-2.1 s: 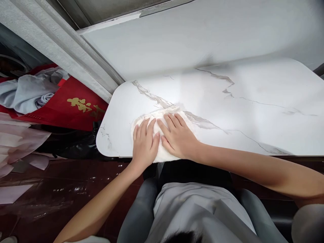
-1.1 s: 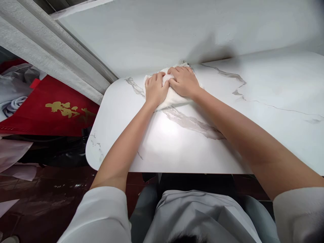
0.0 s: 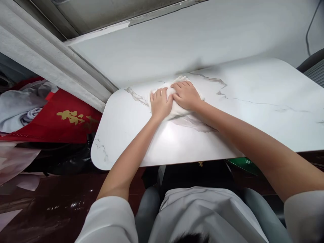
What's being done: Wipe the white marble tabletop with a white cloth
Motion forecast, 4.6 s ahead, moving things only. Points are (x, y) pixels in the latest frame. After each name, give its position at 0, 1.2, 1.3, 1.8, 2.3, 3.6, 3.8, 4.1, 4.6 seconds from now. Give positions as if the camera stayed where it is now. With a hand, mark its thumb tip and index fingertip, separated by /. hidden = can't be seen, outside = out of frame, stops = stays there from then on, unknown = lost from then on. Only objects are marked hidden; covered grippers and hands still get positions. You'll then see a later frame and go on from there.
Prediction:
white cloth: (175, 99) (192, 121) (191, 112) (192, 86) (193, 80) (227, 137) (226, 130) (222, 102) (213, 79)
left hand: (169, 96)/(169, 89) (187, 115)/(186, 106) (186, 107)/(187, 98) (189, 80)/(190, 75) (191, 73)/(191, 68) (225, 133)/(221, 118) (225, 124)/(224, 111) (219, 96)/(221, 88) (212, 72)/(212, 68)
right hand: (175, 94)/(170, 89) (192, 114)/(187, 108) (192, 105)/(188, 100) (194, 79)/(190, 75) (191, 72)/(192, 68) (233, 133)/(222, 117) (231, 123)/(222, 110) (224, 96)/(219, 88) (217, 72)/(213, 67)

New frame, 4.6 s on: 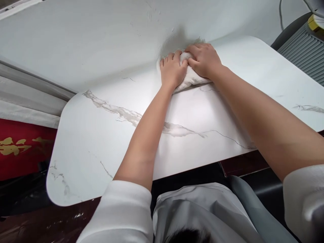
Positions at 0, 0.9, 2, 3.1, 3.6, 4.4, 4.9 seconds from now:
white cloth: (187, 69) (193, 74) (222, 106) (223, 52) (232, 57) (265, 104) (281, 121)
left hand: (183, 60)/(183, 55) (190, 67)/(187, 59) (220, 99)/(218, 87) (215, 43)/(213, 35) (232, 48)/(225, 42) (270, 97)/(265, 85) (287, 115)/(279, 100)
right hand: (189, 60)/(185, 53) (194, 69)/(190, 61) (226, 101)/(219, 88) (223, 36)/(219, 35) (238, 43)/(232, 39) (277, 97)/(272, 80) (293, 116)/(284, 96)

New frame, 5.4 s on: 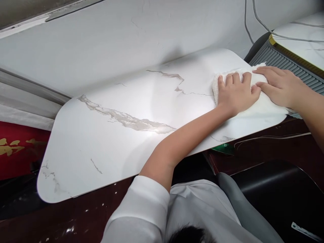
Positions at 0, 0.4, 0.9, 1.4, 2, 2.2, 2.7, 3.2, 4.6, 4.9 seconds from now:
white cloth: (252, 91) (231, 70) (216, 60) (215, 60) (211, 87) (209, 106) (200, 122) (177, 97) (164, 80) (166, 101)
left hand: (253, 85)/(255, 74) (230, 63)/(227, 58) (212, 50)/(210, 45) (211, 52)/(208, 47) (212, 79)/(208, 71) (210, 99)/(206, 88) (200, 116)/(197, 103) (170, 87)/(174, 82) (156, 73)/(159, 69) (158, 94)/(159, 86)
right hand: (258, 82)/(251, 73) (234, 62)/(231, 55) (218, 51)/(215, 44) (217, 51)/(216, 46) (215, 81)/(216, 70) (213, 100)/(213, 86) (203, 115)/(201, 102) (177, 89)/(176, 82) (164, 71)/(164, 70) (165, 93)/(163, 85)

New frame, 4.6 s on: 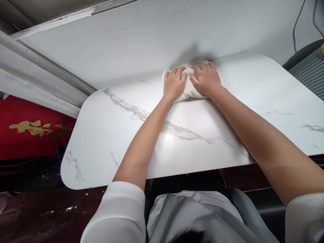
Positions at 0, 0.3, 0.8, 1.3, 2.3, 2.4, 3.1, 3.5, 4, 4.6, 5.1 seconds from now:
white cloth: (189, 82) (190, 104) (186, 147) (170, 124) (157, 85) (158, 84) (157, 101) (156, 135) (148, 149) (125, 109) (123, 96)
left hand: (183, 74)/(187, 70) (184, 96)/(186, 88) (178, 140)/(183, 127) (162, 114)/(168, 109) (150, 76)/(155, 73) (150, 75)/(155, 72) (150, 93)/(155, 88) (148, 128)/(152, 118) (137, 144)/(141, 132) (116, 104)/(119, 98) (116, 87)/(119, 86)
right hand: (192, 73)/(191, 71) (192, 97)/(189, 87) (184, 143)/(187, 123) (168, 115)/(169, 100) (155, 73)/(157, 74) (153, 70)/(156, 73) (156, 94)/(156, 84) (152, 128)/(152, 113) (141, 146)/(140, 127) (121, 100)/(124, 99) (118, 85)/(125, 86)

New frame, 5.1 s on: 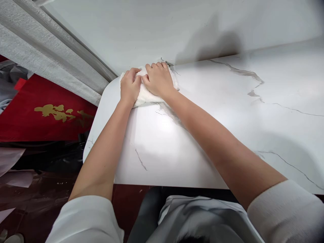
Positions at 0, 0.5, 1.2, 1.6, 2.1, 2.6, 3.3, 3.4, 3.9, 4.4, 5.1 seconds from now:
white cloth: (147, 85) (148, 82) (136, 109) (129, 148) (132, 135) (148, 88) (156, 83) (157, 86) (169, 130) (184, 160) (191, 93)
left hand: (140, 75)/(144, 73) (138, 69)/(142, 67) (128, 104)/(131, 94) (119, 143)/(122, 129) (124, 129)/(126, 117) (142, 82)/(145, 75) (152, 76)/(154, 69) (153, 80)/(156, 72) (161, 125)/(162, 111) (183, 156)/(184, 136) (190, 86)/(192, 77)
right hand: (145, 71)/(150, 74) (143, 64)/(149, 68) (130, 105)/(134, 90) (121, 146)/(123, 124) (127, 131)/(127, 115) (147, 81)/(146, 76) (156, 74)/(156, 70) (158, 79)/(156, 73) (166, 127)/(164, 110) (188, 163)/(183, 137) (194, 88)/(191, 77)

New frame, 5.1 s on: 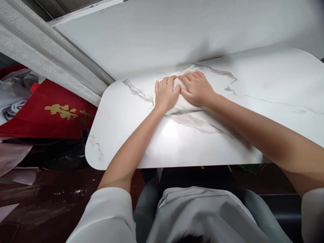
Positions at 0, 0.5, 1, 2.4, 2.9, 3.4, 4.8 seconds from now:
white cloth: (179, 92) (182, 77) (182, 78) (213, 133) (213, 88) (210, 74) (242, 129)
left hand: (177, 85)/(179, 78) (178, 67)/(180, 64) (179, 71)/(182, 65) (210, 124)/(211, 110) (209, 81)/(213, 73) (208, 64)/(210, 60) (252, 122)/(249, 108)
right hand: (180, 87)/(178, 78) (180, 67)/(180, 64) (181, 67)/(181, 65) (214, 126)/(209, 107) (216, 77)/(207, 74) (210, 58)/(204, 57) (252, 123)/(242, 108)

